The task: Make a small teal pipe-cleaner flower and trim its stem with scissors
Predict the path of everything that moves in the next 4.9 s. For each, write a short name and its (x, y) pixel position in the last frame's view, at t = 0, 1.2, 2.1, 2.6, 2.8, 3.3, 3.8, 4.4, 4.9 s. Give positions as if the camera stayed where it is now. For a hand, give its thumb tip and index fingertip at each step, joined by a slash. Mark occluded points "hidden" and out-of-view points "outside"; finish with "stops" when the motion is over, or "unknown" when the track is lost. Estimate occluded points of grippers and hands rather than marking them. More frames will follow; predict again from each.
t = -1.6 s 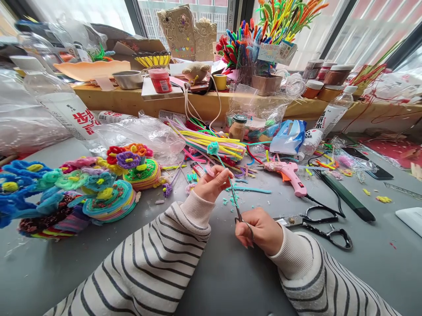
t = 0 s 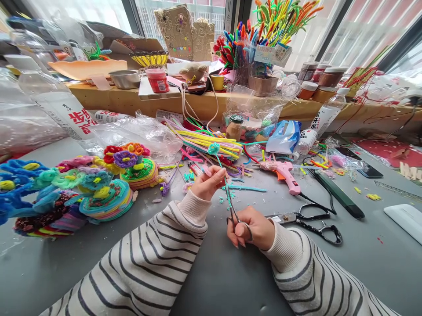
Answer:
teal pipe-cleaner flower: (215, 152) (213, 151) (217, 152) (217, 152) (215, 152) (210, 152) (215, 157) (209, 160) (219, 168)
small silver scissors: (233, 213) (234, 211) (233, 216) (235, 213) (238, 208) (249, 195) (248, 199) (249, 196) (239, 207)
left hand: (226, 172)/(223, 178) (228, 174)/(225, 178) (229, 175)/(224, 181) (229, 175)/(224, 182) (228, 174)/(224, 180) (229, 175)/(226, 180) (224, 172)/(221, 173) (214, 164)/(211, 168) (225, 173)/(222, 177)
right hand: (234, 228)/(238, 248) (233, 223)/(235, 245) (238, 232)/(240, 249) (231, 227)/(243, 245) (231, 216)/(247, 238) (234, 201)/(240, 214) (230, 207)/(231, 214) (233, 203)/(227, 217) (245, 226)/(229, 247)

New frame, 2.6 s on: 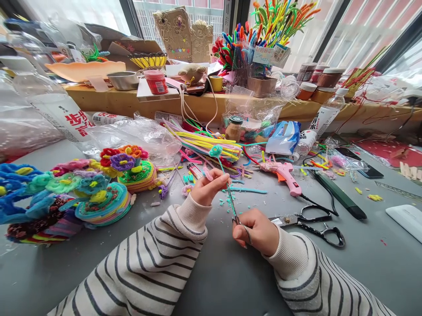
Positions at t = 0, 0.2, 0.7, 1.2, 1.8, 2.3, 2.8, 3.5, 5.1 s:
teal pipe-cleaner flower: (216, 154) (215, 154) (210, 154) (214, 158) (209, 161) (218, 169) (227, 175) (223, 172) (194, 147)
small silver scissors: (235, 216) (239, 211) (250, 197) (249, 201) (250, 198) (239, 210) (235, 224) (239, 217) (275, 184)
left hand: (229, 177)/(224, 184) (228, 175)/(224, 182) (229, 177)/(226, 182) (224, 173)/(221, 175) (214, 165)/(211, 170) (225, 175)/(222, 179) (232, 183)/(227, 185) (228, 179)/(226, 179) (201, 153)/(202, 160)
right hand: (232, 230)/(244, 249) (232, 219)/(248, 242) (234, 203)/(241, 216) (231, 209)/(232, 216) (233, 205)/(228, 220) (247, 230)/(230, 251) (239, 252)/(234, 262) (244, 239)/(238, 260) (254, 187)/(254, 200)

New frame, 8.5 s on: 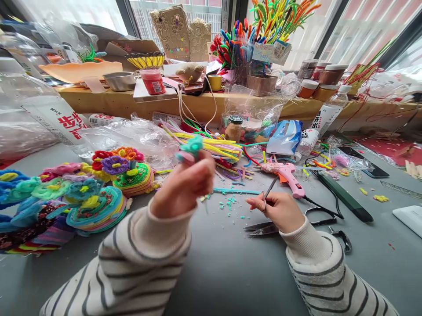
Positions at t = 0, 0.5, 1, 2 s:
teal pipe-cleaner flower: (193, 148) (184, 155) (192, 168) (195, 166)
small silver scissors: (267, 194) (252, 183) (243, 178) (243, 177)
light blue pipe cleaner: (235, 191) (235, 191) (235, 191) (216, 186)
left hand: (210, 168)/(205, 177) (196, 173)/(182, 177) (194, 182)/(189, 187) (196, 187)/(193, 184)
right hand: (247, 200)/(251, 210) (244, 183)/(243, 191) (235, 177)/(234, 189) (236, 176)/(231, 184)

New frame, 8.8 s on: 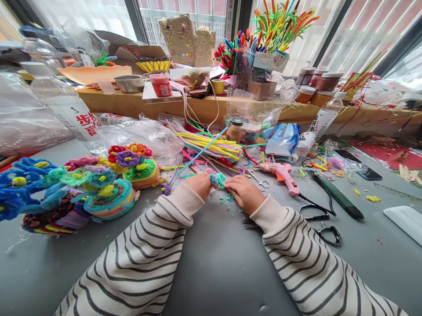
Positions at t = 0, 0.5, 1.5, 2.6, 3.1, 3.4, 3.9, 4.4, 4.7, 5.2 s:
left hand: (212, 185)/(213, 189) (211, 183)/(212, 184) (209, 184)/(206, 187) (218, 189)/(216, 195) (214, 187)/(208, 193) (213, 185)/(211, 191) (212, 189)/(213, 191) (218, 194)/(220, 196) (218, 194)/(217, 198) (217, 193)/(219, 192)
right hand: (229, 189)/(222, 189) (231, 194)/(216, 191) (236, 189)/(224, 186) (243, 187)/(238, 187) (239, 191)/(241, 202) (234, 196)/(232, 199) (239, 193)/(233, 191) (235, 197)/(229, 199) (240, 190)/(231, 188) (244, 190)/(233, 183)

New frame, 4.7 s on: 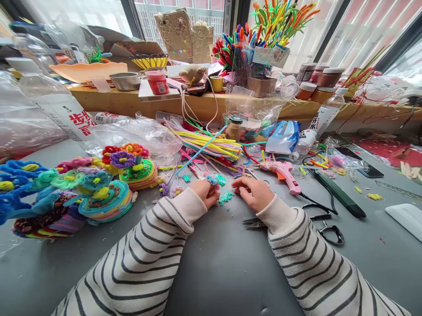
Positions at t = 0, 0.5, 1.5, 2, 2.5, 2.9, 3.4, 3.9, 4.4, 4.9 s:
right hand: (240, 190)/(231, 188) (244, 189)/(233, 183) (241, 195)/(226, 188) (238, 193)/(227, 190) (230, 199)/(227, 195) (224, 209)/(222, 203) (232, 205)/(227, 198) (230, 192)/(229, 191) (232, 195)/(227, 193) (238, 191)/(228, 193)

